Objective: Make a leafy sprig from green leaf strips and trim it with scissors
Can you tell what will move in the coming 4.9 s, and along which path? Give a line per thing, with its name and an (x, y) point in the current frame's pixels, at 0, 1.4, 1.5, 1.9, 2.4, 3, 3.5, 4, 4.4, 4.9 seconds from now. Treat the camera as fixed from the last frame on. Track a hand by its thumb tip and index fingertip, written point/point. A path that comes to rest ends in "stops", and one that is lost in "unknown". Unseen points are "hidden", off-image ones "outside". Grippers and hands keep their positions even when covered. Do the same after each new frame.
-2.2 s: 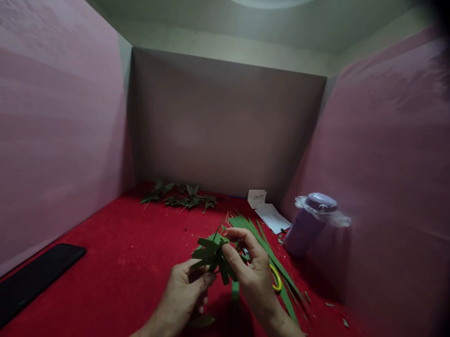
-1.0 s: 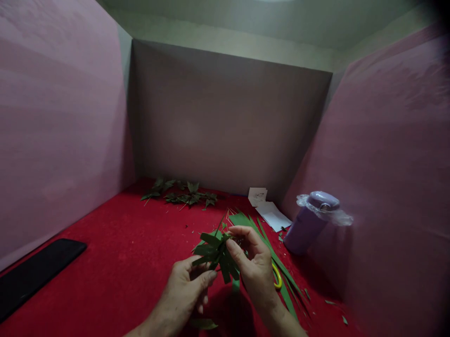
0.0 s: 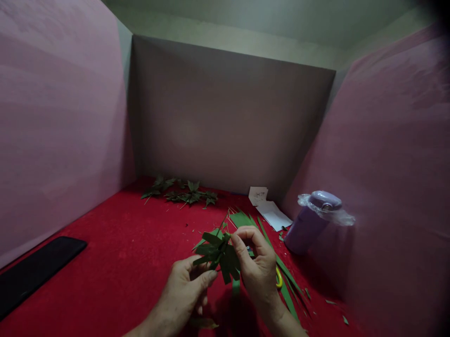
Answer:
green woven leaf sprig: (220, 252) (223, 258) (223, 258) (224, 258) (210, 241) (195, 229) (194, 233) (193, 234) (194, 235) (199, 236)
left hand: (216, 269)/(214, 273) (218, 275)/(218, 277) (218, 276)/(218, 280) (217, 280)/(218, 283) (211, 257)/(205, 274) (201, 246)/(200, 261) (201, 247)/(197, 262) (201, 248)/(196, 264) (201, 249)/(197, 266) (204, 251)/(199, 272)
right hand: (236, 237)/(235, 242) (234, 238)/(232, 239) (234, 239)/(232, 245) (234, 238)/(234, 246) (246, 242)/(242, 238) (199, 260)/(201, 258) (196, 266)/(196, 276) (195, 271)/(195, 282) (193, 272)/(196, 282) (190, 273)/(195, 285)

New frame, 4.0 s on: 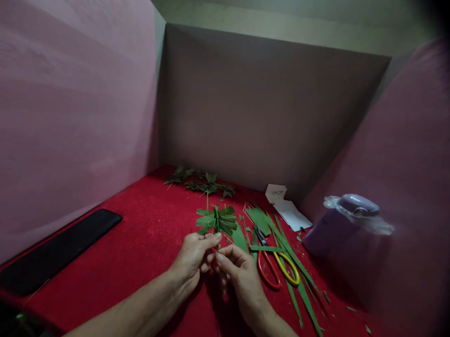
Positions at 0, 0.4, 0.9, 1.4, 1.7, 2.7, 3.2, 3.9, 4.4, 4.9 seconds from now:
green woven leaf sprig: (217, 220) (217, 221) (222, 222) (237, 233) (239, 240) (240, 240) (237, 236) (237, 235) (238, 239) (239, 241)
left hand: (224, 234)/(218, 247) (224, 234)/(220, 249) (229, 236)/(223, 254) (239, 249)/(231, 254) (241, 258)/(237, 260) (243, 259)/(234, 270) (238, 253)/(230, 265) (239, 254)/(230, 266) stops
right hand: (218, 252)/(217, 262) (216, 254)/(218, 263) (215, 254)/(217, 265) (259, 227)/(250, 222) (249, 229)/(247, 228) (248, 228)/(247, 234) (241, 235)/(239, 233) (238, 239)/(234, 240) (241, 234)/(247, 235) (246, 230)/(246, 234)

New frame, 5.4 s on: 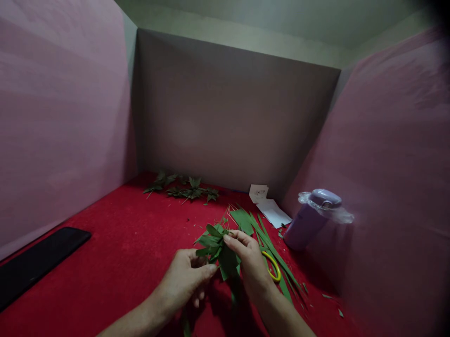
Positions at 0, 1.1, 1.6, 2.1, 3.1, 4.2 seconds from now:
left hand: (220, 263)/(212, 276) (217, 261)/(218, 262) (218, 263)/(220, 264) (217, 260)/(216, 266) (218, 261)/(212, 273) (218, 258)/(210, 270)
right hand: (224, 236)/(225, 240) (241, 227)/(228, 228) (229, 232)/(228, 240) (220, 241)/(224, 238) (222, 237)/(226, 239) (217, 242)/(215, 242)

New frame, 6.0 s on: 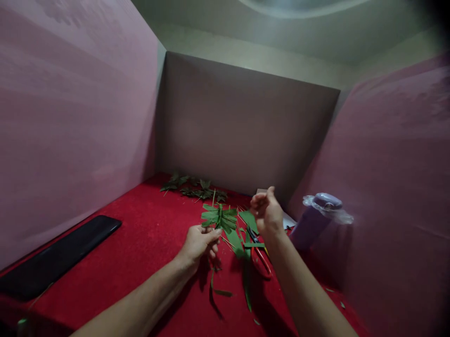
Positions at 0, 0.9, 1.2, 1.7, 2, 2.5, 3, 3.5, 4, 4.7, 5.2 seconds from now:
left hand: (223, 228)/(217, 240) (221, 226)/(216, 235) (222, 226)/(217, 236) (221, 226)/(215, 237) (220, 227)/(213, 236) (218, 228)/(213, 235) (221, 227)/(214, 238) (225, 233)/(221, 237) (227, 238)/(223, 241) stops
right hand: (275, 186)/(260, 199) (213, 239)/(213, 247) (213, 239)/(214, 248) (213, 242)/(215, 248) (212, 244)/(213, 249) (211, 245)/(213, 251) (210, 243)/(215, 251) (240, 226)/(228, 237) (227, 231)/(225, 233) (225, 234)/(226, 237) (225, 235)/(225, 241)

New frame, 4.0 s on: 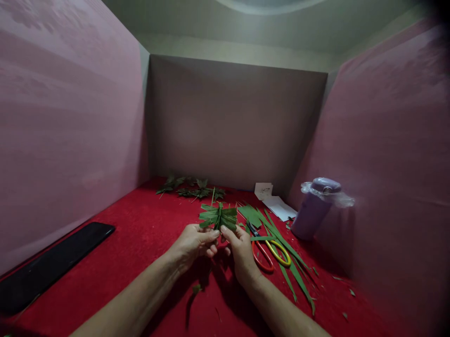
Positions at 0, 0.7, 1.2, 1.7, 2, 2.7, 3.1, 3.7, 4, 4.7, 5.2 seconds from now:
green woven leaf sprig: (219, 217) (220, 219) (219, 220) (217, 220) (216, 220) (214, 214) (212, 213) (205, 211) (208, 211) (211, 210) (218, 216)
left hand: (222, 233)/(219, 238) (223, 233)/(219, 240) (223, 235)/(219, 237) (221, 233)/(219, 234) (221, 234)/(218, 232) (216, 228)/(219, 226) (215, 227)/(213, 228) (213, 222)/(210, 232) (217, 227)/(213, 231) (220, 231)/(214, 226) (226, 238)/(221, 228)
right hand: (223, 226)/(222, 229) (221, 230)/(222, 233) (221, 231)/(221, 237) (220, 230)/(224, 240) (219, 231)/(221, 238) (236, 220)/(220, 227) (225, 224)/(217, 235) (206, 240)/(209, 248) (206, 238)/(211, 247) (217, 230)/(216, 230) (220, 227)/(219, 223)

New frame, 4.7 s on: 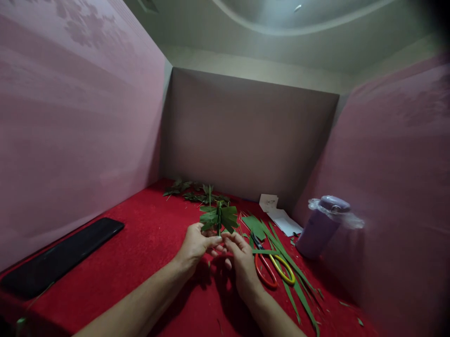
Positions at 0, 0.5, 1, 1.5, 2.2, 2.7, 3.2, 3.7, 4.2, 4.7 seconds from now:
green woven leaf sprig: (219, 217) (226, 224) stops
left hand: (227, 239)/(221, 233) (233, 247)/(228, 236) (231, 243)/(226, 236) (228, 242)/(222, 237) (229, 243)/(224, 237) (226, 238)/(220, 236) (225, 235)/(218, 237) stops

